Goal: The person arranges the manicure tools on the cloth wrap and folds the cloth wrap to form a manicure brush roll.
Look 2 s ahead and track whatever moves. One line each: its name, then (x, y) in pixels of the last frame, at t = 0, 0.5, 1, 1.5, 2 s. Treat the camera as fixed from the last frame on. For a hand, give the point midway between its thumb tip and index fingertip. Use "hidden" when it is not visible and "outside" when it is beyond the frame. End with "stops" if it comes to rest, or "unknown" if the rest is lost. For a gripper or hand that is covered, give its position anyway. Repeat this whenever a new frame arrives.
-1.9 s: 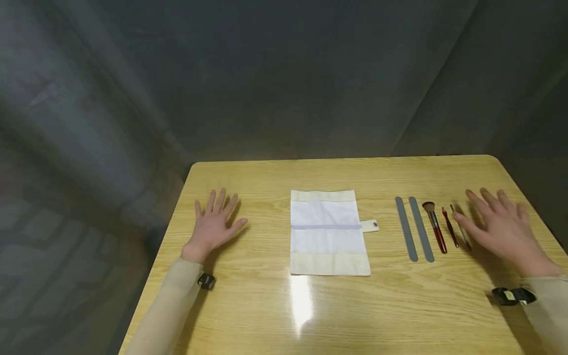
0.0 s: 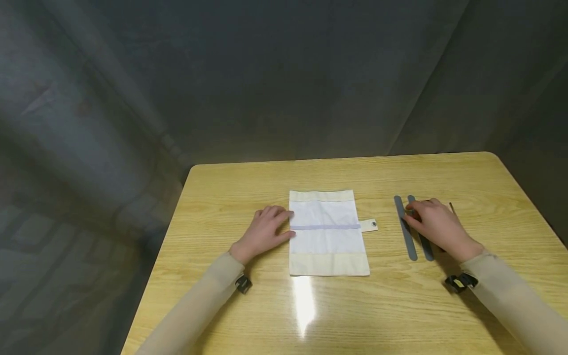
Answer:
right hand: (412, 216) (408, 215) (407, 213) (403, 214) (399, 212)

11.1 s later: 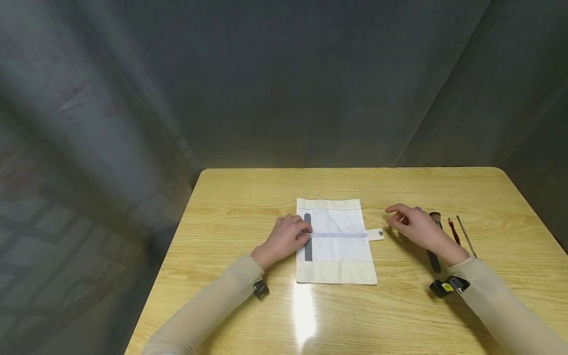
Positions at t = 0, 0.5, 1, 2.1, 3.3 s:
gray nail file: (433, 257) (433, 257) (427, 239) (421, 238) (401, 233)
right hand: (392, 218) (426, 220) (431, 223) (421, 228) (402, 213)

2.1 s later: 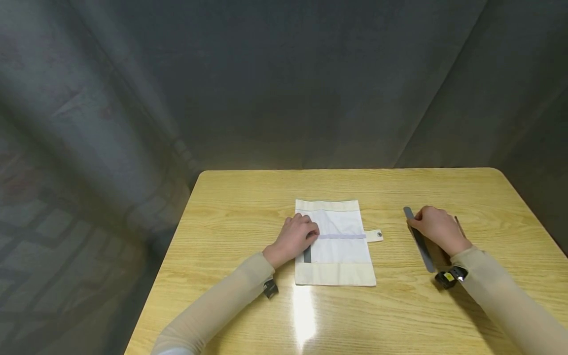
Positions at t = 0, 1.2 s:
gray nail file: (420, 240) (399, 235)
right hand: (420, 229) (400, 214)

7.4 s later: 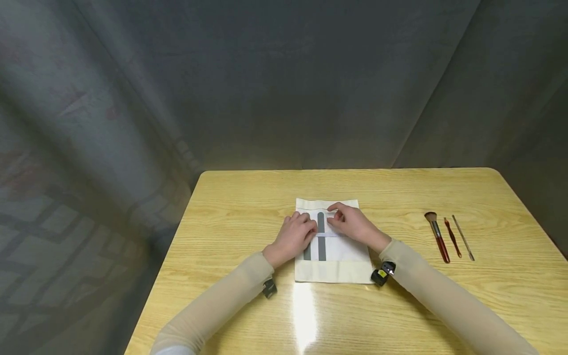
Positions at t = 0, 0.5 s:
right hand: (331, 217) (360, 218)

